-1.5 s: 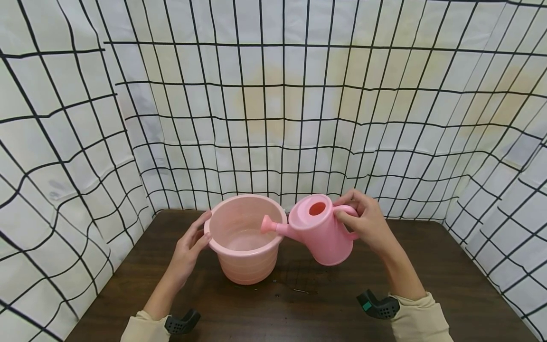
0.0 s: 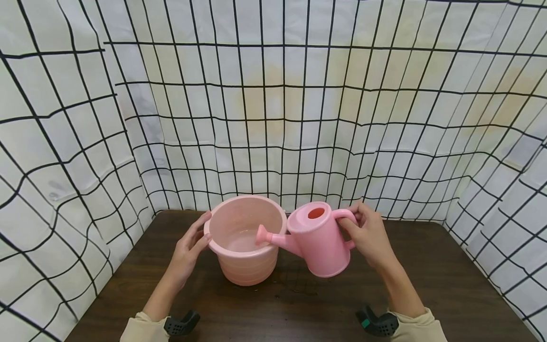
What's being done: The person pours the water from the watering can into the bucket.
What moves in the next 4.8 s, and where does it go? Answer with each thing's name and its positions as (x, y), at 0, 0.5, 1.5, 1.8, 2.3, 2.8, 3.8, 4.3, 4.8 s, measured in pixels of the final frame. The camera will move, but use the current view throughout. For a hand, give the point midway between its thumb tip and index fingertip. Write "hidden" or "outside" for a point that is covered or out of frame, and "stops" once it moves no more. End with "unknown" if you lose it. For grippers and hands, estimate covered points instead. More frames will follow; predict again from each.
pink watering can: (320, 240) (324, 240) (325, 231) stops
right hand: (328, 217) (331, 216) (329, 209) stops

